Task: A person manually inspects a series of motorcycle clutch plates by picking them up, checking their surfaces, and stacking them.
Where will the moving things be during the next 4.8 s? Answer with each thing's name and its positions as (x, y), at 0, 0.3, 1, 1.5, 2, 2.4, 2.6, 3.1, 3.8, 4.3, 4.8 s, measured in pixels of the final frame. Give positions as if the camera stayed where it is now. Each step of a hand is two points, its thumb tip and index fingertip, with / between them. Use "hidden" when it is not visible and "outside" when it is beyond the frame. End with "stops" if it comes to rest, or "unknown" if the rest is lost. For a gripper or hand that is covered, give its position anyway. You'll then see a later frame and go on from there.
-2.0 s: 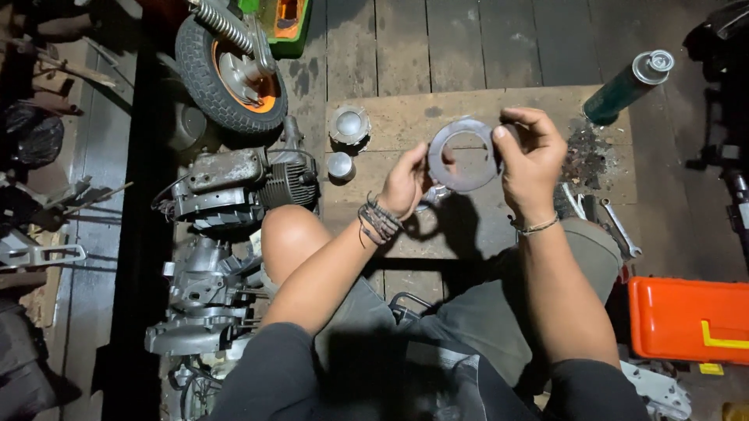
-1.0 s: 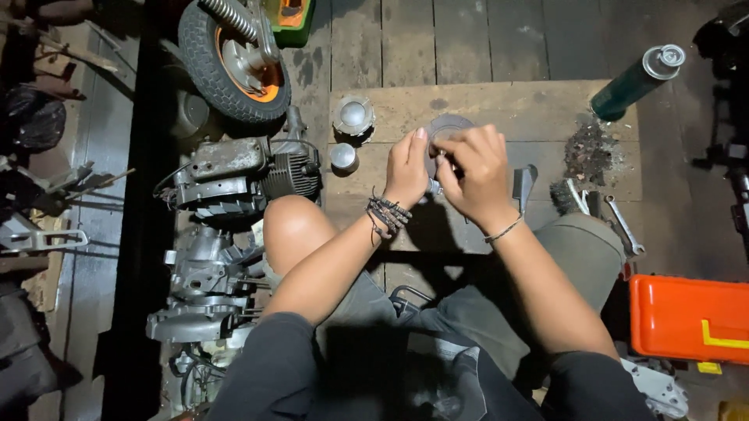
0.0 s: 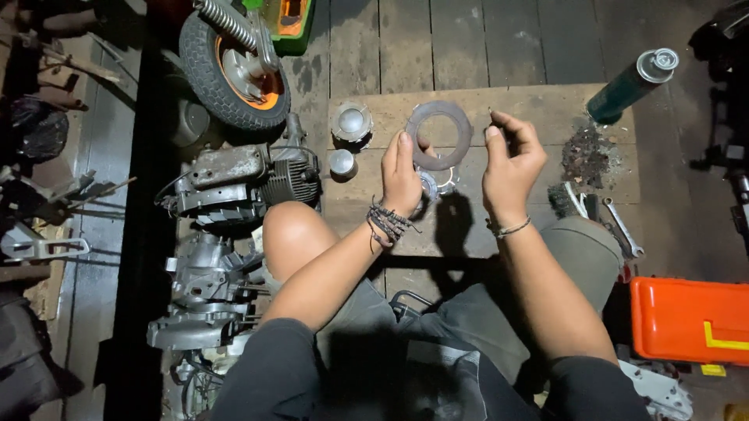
dark ring-shaped clutch plate: (439, 134) (462, 136) (441, 158) (441, 154) (438, 157) (438, 152) (441, 152) (439, 159) (439, 154) (446, 145) (448, 149)
thin metal pick tool: (496, 129) (483, 141) (447, 175) (441, 175) (447, 174) (445, 171) (448, 169) (440, 173) (441, 170) (452, 173) (453, 179)
left hand: (399, 134)/(424, 147) (435, 155)/(450, 147) (405, 132)/(429, 164) (411, 133)/(428, 166) (411, 134)/(428, 169) (410, 131)/(426, 166) (413, 130)/(430, 166) (408, 130)/(423, 165) (410, 133)/(425, 169) (415, 136)/(436, 157) (417, 139)/(439, 157)
right hand: (492, 129)/(492, 116) (498, 124)/(503, 110) (441, 159)/(436, 150) (433, 163)/(426, 157) (439, 158)/(434, 152) (433, 161)/(428, 154) (442, 153)/(436, 145) (430, 161)/(425, 156) (432, 159)/(428, 151) (451, 142)/(446, 135) (455, 145)/(451, 137)

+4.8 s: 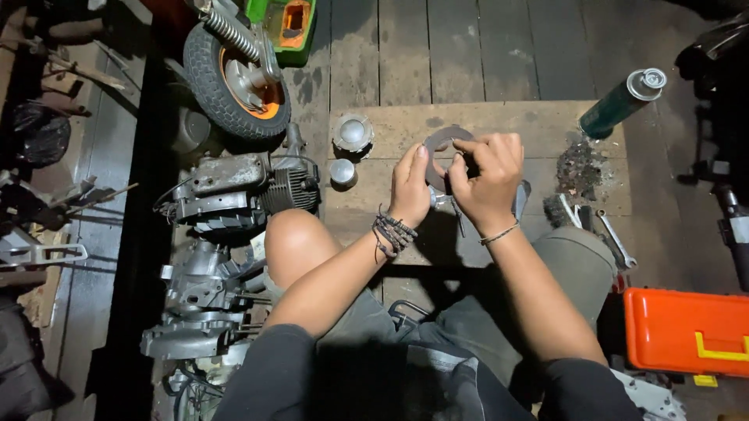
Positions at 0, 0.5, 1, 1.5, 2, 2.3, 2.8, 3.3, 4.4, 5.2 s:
dark ring-shaped clutch plate: (451, 158) (459, 148) (460, 149) (458, 145) (437, 136) (443, 137) (443, 143) (424, 134) (418, 150) (440, 168)
thin metal pick tool: (455, 187) (456, 181) (461, 182) (477, 153) (489, 154) (482, 153) (486, 156) (501, 148) (491, 156) (457, 188)
left hand: (420, 147)/(441, 165) (428, 153)/(445, 148) (433, 155)/(448, 150) (429, 158)/(442, 149) (403, 142)/(417, 138) (407, 141)/(424, 139) (411, 144)/(425, 145) (392, 135)/(408, 137) (395, 141)/(405, 154) (424, 145)/(429, 161)
right hand: (458, 154)/(453, 147) (451, 157)/(445, 151) (462, 151)/(456, 143) (473, 145)/(470, 134) (481, 147)/(481, 136) (475, 148)/(480, 137) (480, 141)/(484, 136) (507, 130)/(507, 125) (477, 157)/(482, 148) (457, 161)/(454, 151)

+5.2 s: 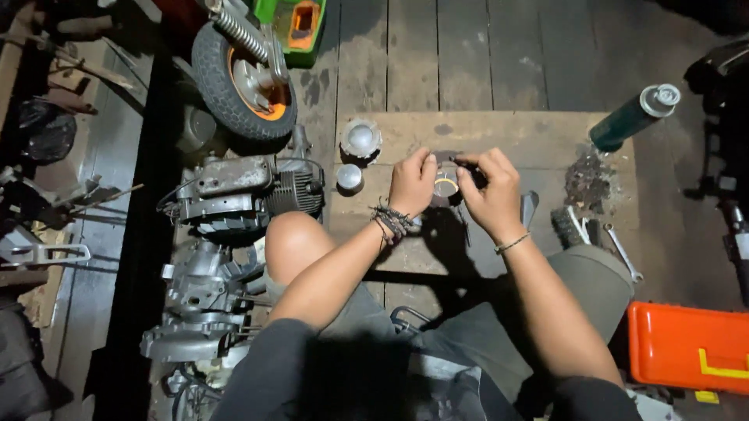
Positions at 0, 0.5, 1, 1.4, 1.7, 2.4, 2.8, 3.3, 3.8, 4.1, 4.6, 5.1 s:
thin metal pick tool: (461, 199) (461, 201) (460, 199) (463, 198) (460, 190) (457, 182) stops
left hand: (429, 155)/(433, 171) (432, 160)/(432, 175) (431, 159)/(431, 174) (430, 156)/(436, 178) (433, 156)/(439, 182) (428, 154)/(434, 181) (431, 158)/(435, 183) (433, 159)/(437, 184) (433, 161)/(435, 186) (431, 157)/(437, 177) (432, 157)/(433, 180) (437, 161)/(437, 184)

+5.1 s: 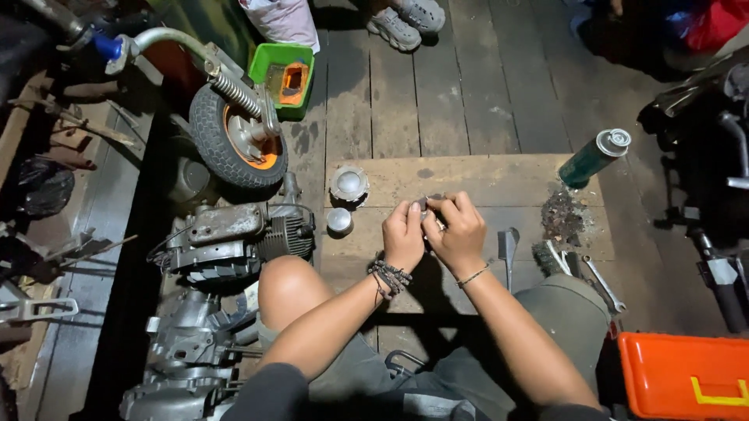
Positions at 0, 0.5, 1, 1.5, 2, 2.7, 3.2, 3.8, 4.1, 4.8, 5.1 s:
dark ring-shaped clutch plate: (431, 215) (431, 214) (430, 213) (432, 213) (429, 211) (430, 208) (436, 202) (446, 194) (444, 195) (442, 198) (448, 200)
thin metal pick tool: (438, 220) (439, 220) (438, 222) (438, 220) (436, 221) (436, 218) (440, 214) (447, 226) (446, 223) (445, 210) (450, 211)
left hand: (416, 202)/(418, 223) (415, 202)/(419, 223) (413, 200)/(417, 222) (416, 202)/(418, 218) (412, 201)/(418, 217) (415, 197)/(419, 208) (419, 194)/(424, 200) (425, 188)/(432, 187) (422, 190)/(432, 188) (422, 192)/(430, 198) (428, 191)/(436, 199)
right hand: (432, 211)/(429, 206) (434, 210)/(431, 205) (432, 212)/(430, 207) (432, 211)/(429, 206) (431, 211)/(429, 205) (429, 210)/(429, 203) (433, 205)/(431, 199) (443, 198)/(438, 193) (441, 196)/(437, 192) (440, 198)/(436, 192) (446, 199)/(441, 192)

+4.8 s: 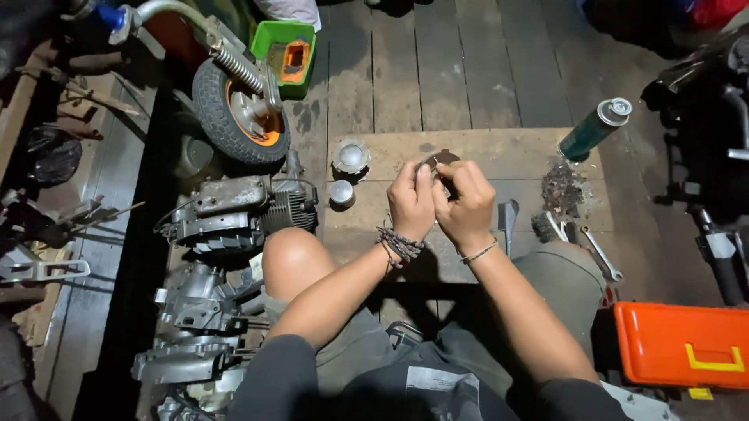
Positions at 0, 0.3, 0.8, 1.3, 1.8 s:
dark ring-shaped clutch plate: (441, 175) (447, 177) (460, 176) (470, 178) (451, 165)
thin metal pick tool: (445, 187) (449, 188) (464, 188) (474, 191) (454, 180)
left hand: (422, 169)/(430, 176) (428, 168)/(436, 176) (443, 165)/(450, 172) (453, 168)/(458, 181) (435, 155)/(443, 162)
right hand: (440, 175)/(436, 169) (445, 176)/(440, 169) (458, 181)/(455, 173) (470, 180)/(466, 174) (450, 166)/(446, 161)

